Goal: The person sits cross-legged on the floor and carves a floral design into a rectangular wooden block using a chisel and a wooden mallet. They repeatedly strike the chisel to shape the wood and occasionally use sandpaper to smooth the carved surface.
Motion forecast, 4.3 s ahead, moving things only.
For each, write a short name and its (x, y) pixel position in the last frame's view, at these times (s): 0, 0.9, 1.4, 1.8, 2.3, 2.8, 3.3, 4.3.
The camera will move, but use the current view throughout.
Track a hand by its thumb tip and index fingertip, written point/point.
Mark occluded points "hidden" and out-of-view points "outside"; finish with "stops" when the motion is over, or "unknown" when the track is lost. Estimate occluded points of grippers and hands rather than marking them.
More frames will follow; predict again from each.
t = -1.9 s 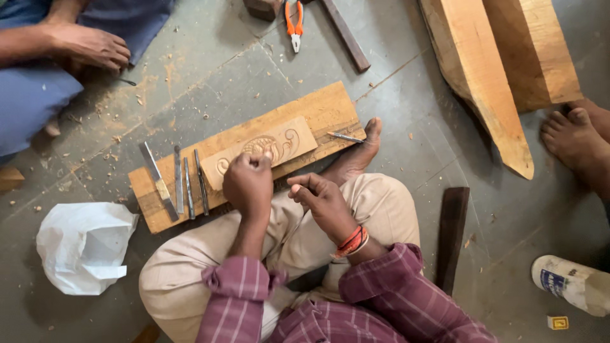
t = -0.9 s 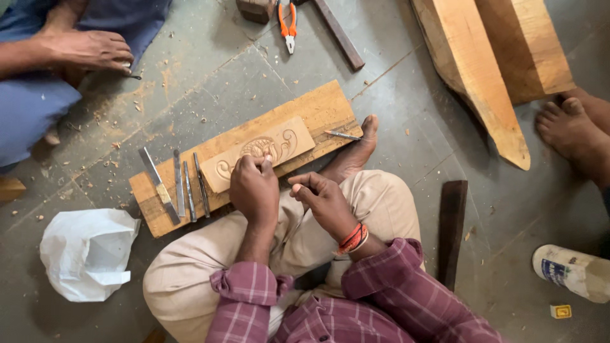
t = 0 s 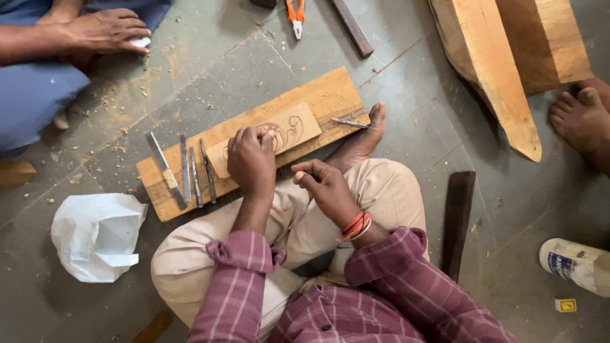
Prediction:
small folded piece of sandpaper: (270, 134) (270, 144) (269, 136) (269, 137) (249, 139) (263, 144) (268, 142) hidden
left hand: (271, 139)/(263, 144) (271, 143)/(263, 150) (268, 137)/(262, 144) (268, 139)/(261, 144) (252, 137)/(248, 146) (261, 144)/(258, 151) (270, 141)/(262, 151) (260, 189)/(233, 165)
right hand: (298, 178)/(294, 173) (296, 180)/(292, 176) (297, 180)/(292, 175) (298, 180)/(293, 175) (298, 178)/(295, 174) (298, 180)/(294, 175) (297, 181)/(294, 176) (276, 165)/(255, 145)

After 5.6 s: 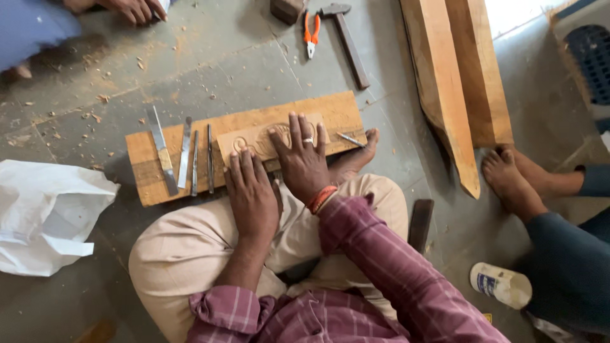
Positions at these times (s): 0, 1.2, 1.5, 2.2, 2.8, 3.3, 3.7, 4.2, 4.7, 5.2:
left hand: (274, 188)/(254, 160) (275, 186)/(261, 159) (282, 186)/(262, 158) (281, 185)/(265, 159) (284, 184)/(264, 159) (277, 185)/(266, 156) (279, 186)/(267, 159) (276, 185)/(267, 157) (289, 186)/(269, 157) (289, 188)/(280, 186)
right hand: (290, 167)/(279, 142) (292, 166)/(283, 141) (298, 172)/(286, 151) (292, 168)/(280, 145) (283, 171)/(271, 147) (283, 169)/(274, 146) (286, 174)/(276, 149) (283, 175)/(276, 149) (334, 150)/(327, 135) (312, 170)/(313, 157)

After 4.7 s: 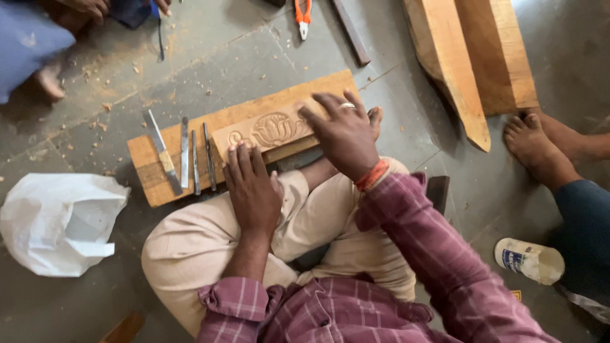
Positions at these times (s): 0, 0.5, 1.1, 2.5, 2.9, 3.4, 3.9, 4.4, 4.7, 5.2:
left hand: (277, 175)/(253, 147) (278, 177)/(270, 175) (248, 178)/(230, 155) (256, 178)/(233, 156) (257, 176)/(234, 156) (260, 178)/(232, 153) (264, 179)/(233, 154) (263, 180)/(232, 155) (264, 177)/(233, 153) (262, 182)/(234, 156)
right hand: (318, 134)/(309, 119) (297, 156)/(298, 143) (251, 148)/(267, 152) (255, 146)/(269, 149) (254, 147)/(269, 151) (263, 145)/(277, 141) (277, 154)/(286, 154) (262, 146)/(272, 150) (257, 142)/(268, 143) (261, 143)/(271, 144)

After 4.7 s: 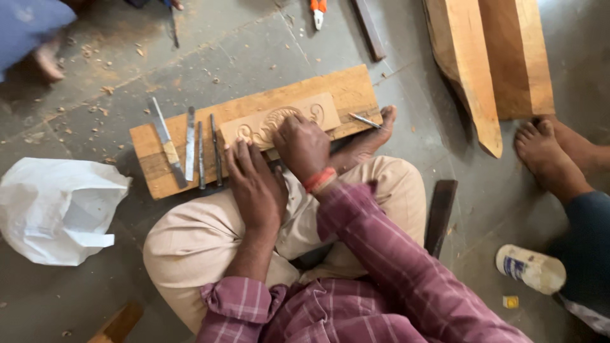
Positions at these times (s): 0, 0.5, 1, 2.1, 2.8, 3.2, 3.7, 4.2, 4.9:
small folded piece of sandpaper: hidden hidden hidden hidden hidden hidden (309, 130) (302, 142) (294, 159)
right hand: (273, 130)/(284, 132) (276, 131)/(286, 132) (289, 129)/(300, 133) (294, 128)/(305, 131) (291, 126)/(303, 128) (294, 134)/(304, 136) (306, 133)/(314, 137) (301, 126)/(311, 130) (298, 155)/(304, 156)

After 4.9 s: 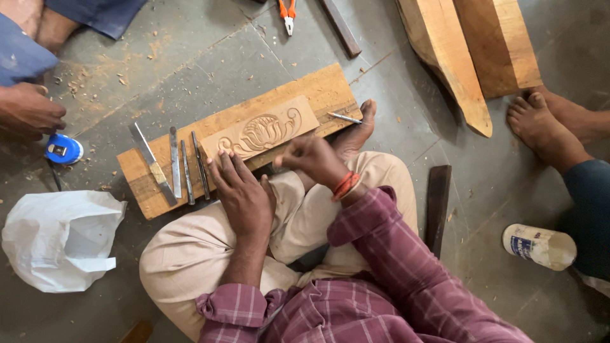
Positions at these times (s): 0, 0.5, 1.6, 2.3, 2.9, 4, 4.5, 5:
small folded piece of sandpaper: (276, 162) hidden hidden hidden (295, 153) (307, 140) (275, 185) (263, 192)
left hand: (265, 177)/(231, 152) (264, 176)/(232, 151) (264, 173)/(230, 148) (263, 173)/(227, 148) (262, 173)/(226, 148) (310, 174)/(307, 160) (269, 188)/(272, 183) (253, 202)/(243, 197)
right hand: (279, 158)/(287, 158) (280, 126)/(292, 130) (257, 116)/(267, 111) (242, 121)/(249, 116) (297, 154)/(299, 157) (315, 136)/(310, 136) (281, 190)/(279, 190) (272, 190)/(267, 184)

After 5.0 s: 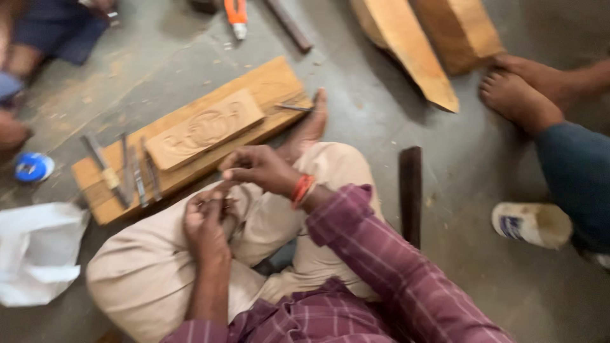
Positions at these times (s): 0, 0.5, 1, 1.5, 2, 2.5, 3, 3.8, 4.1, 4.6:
small folded piece of sandpaper: (225, 183) (232, 174) (230, 172) (220, 167) (216, 175) (222, 175) (221, 178) (217, 181) (214, 182) (212, 186)
left hand: (217, 194)/(209, 190) (230, 190)/(220, 177) (236, 186)/(228, 170) (232, 183)/(230, 177) (215, 182)/(220, 177) (214, 182)/(206, 170) (220, 180)/(206, 171) (213, 181)/(207, 175) stops
right hand: (229, 178)/(227, 174) (237, 164)/(237, 161) (230, 177)/(226, 168) (229, 175)/(225, 166) (226, 189)/(215, 171) (233, 172)/(231, 165) (231, 173)/(228, 166) (233, 182)/(220, 165) (230, 191)/(210, 168) (224, 189)/(213, 171)

